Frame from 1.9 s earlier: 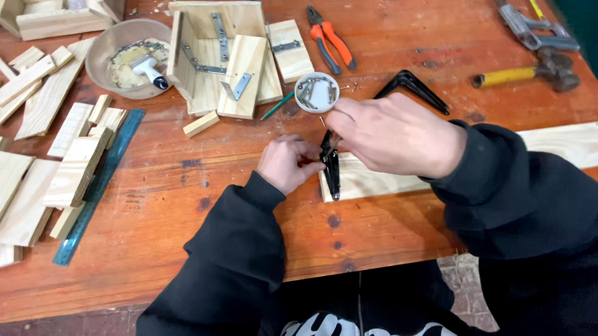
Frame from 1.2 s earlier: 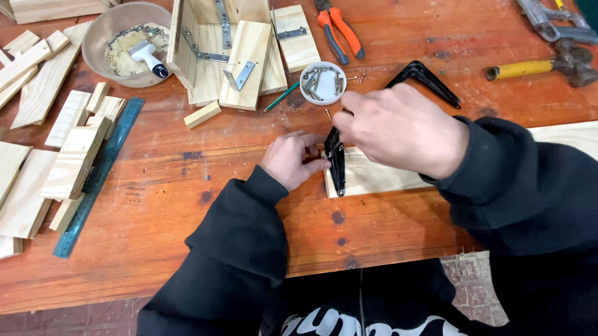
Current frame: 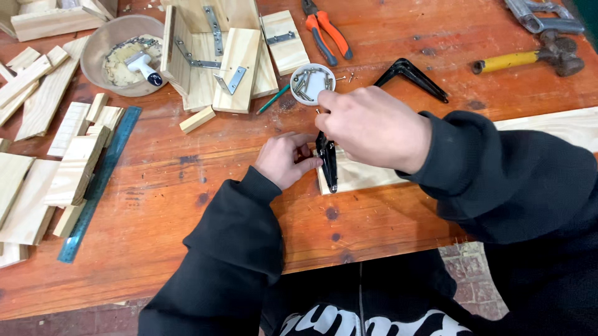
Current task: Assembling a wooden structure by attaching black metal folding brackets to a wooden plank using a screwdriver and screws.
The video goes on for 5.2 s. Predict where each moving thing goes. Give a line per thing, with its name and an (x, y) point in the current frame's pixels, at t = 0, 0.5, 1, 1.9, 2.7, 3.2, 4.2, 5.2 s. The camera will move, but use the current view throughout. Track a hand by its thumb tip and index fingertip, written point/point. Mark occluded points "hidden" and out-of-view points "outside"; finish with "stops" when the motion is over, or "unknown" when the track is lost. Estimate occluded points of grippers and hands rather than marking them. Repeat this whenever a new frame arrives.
long pale wooden plank: (478, 149) (478, 149) (478, 149) (460, 155) (366, 163) (375, 160) stops
black metal shelf bracket: (325, 149) (325, 149) (325, 149) (299, 151) (215, 161) stops
black metal shelf bracket: (402, 65) (402, 65) (402, 65) (402, 65) (402, 65) (402, 65) (401, 64) (369, 137)
orange-handled screwdriver: hidden hidden hidden (432, 114) (403, 135) (401, 127) stops
left hand: (322, 161)/(316, 140) (321, 160)/(316, 142) (332, 170)/(319, 140) (307, 162)/(285, 162) (216, 176)/(190, 165) (355, 158)/(341, 149) (358, 137)/(353, 134) (375, 184)/(368, 109)
right hand: (333, 128)/(340, 131) (344, 137)/(338, 138) (339, 136)/(337, 139) (420, 110)/(416, 101) (398, 127)/(394, 128) (391, 119)/(390, 115) (446, 98)/(446, 90) (385, 107)/(389, 87)

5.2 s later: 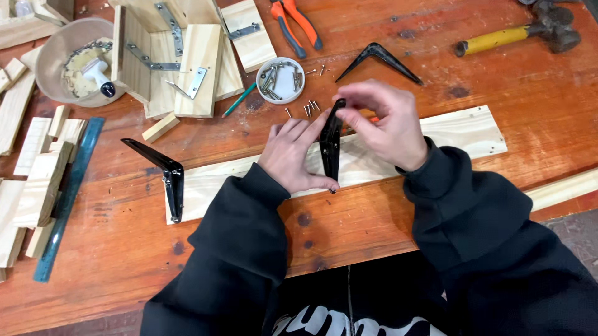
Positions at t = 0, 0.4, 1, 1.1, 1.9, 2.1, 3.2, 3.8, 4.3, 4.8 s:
left hand: (339, 190)/(327, 110) (339, 187)/(319, 105) (326, 174)/(317, 109) (322, 169)/(318, 112) (312, 139)/(311, 139) stops
right hand: (337, 111)/(338, 89) (341, 135)/(335, 130) stops

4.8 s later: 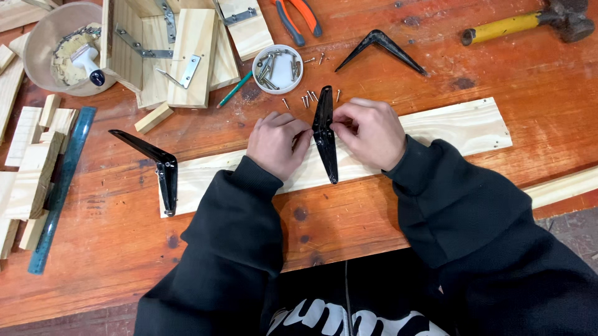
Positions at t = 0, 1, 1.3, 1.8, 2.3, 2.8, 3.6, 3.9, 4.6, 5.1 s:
orange-handled screwdriver: hidden hidden (349, 117) (349, 117) (349, 117) (349, 117) (349, 117) (349, 117) (349, 117) (377, 111)
small silver screw: (285, 104) (283, 107) (282, 108) (324, 148) (326, 149) (333, 179) hidden hidden (333, 178) (333, 178)
left hand: (308, 131)/(308, 131) (287, 114)/(282, 104) (284, 115)/(281, 111) (322, 144)/(319, 150) (329, 149)/(317, 156) (324, 150)/(297, 156) (326, 154)/(298, 159) (326, 154)/(298, 159) (325, 150)/(301, 157) (322, 163)/(311, 161)
right hand: (337, 125)/(334, 121) (344, 112)/(342, 108) (349, 105)/(346, 101) (324, 150)/(328, 148) (332, 148)/(333, 149) (339, 177)/(342, 180) (335, 179)/(334, 182) (335, 179)/(339, 178) (365, 112)/(368, 100) (374, 104)/(379, 93)

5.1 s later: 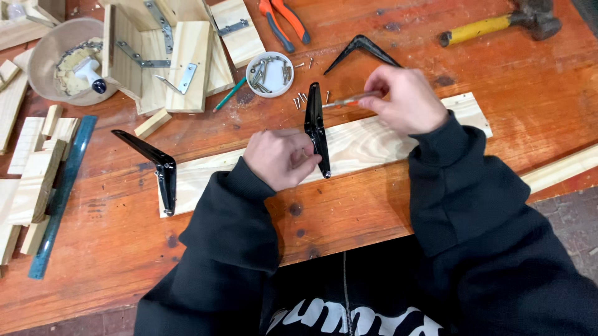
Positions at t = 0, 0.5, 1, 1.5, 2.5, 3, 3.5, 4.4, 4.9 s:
orange-handled screwdriver: (361, 97) (304, 222) (311, 210) (313, 201) (308, 184) (310, 191) (316, 185) (309, 180) (306, 181)
left hand: (316, 159)/(306, 157) (328, 182)/(326, 166) (327, 178)/(323, 172) (329, 179)/(323, 174) (318, 166)/(318, 160) stops
right hand: (363, 103)/(367, 93) (367, 155)/(371, 139) (354, 164)/(351, 154) (340, 161)/(362, 158) (356, 172)/(354, 159) (352, 178)/(347, 171) (355, 175)/(352, 165) (361, 170)/(358, 176) (352, 160)/(357, 171)

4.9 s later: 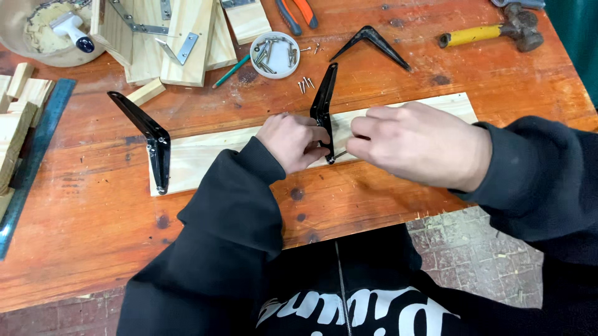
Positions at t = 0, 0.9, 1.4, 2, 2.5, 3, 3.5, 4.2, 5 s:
orange-handled screwdriver: (346, 151) (378, 177) (397, 183) (428, 107) (420, 87) stops
small silver screw: (336, 83) (336, 83) (336, 83) (336, 83) (336, 83) (336, 91) (338, 108) (332, 112) (329, 113)
left hand: (327, 150)/(325, 142) (328, 148)/(329, 142) (329, 152)/(326, 143) (315, 121)/(303, 122) (316, 115)/(305, 112) (320, 120)/(312, 100) (314, 113)/(313, 105) stops
right hand: (370, 141)/(375, 152) (381, 154)/(369, 155) (370, 150)/(376, 146) (411, 105)/(408, 94) (379, 99)/(378, 85) (340, 89)/(342, 89) (344, 102)/(341, 103) (339, 110)/(334, 111) (336, 113)/(332, 109)

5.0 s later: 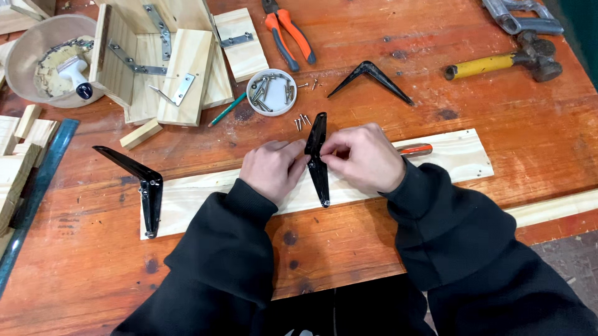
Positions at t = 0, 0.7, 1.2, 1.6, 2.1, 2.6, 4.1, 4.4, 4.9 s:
orange-handled screwdriver: (400, 151) (400, 151) (391, 158) (361, 166) (324, 162) (324, 164) (327, 146) (329, 148) (314, 158)
right hand: (327, 158)/(323, 154) (344, 153)/(344, 147) (426, 158)/(427, 146) (389, 134)/(389, 121) (354, 133)/(351, 121) (325, 146)/(331, 130) (344, 134)/(349, 119) (333, 132)/(363, 116) (323, 146)/(349, 132)

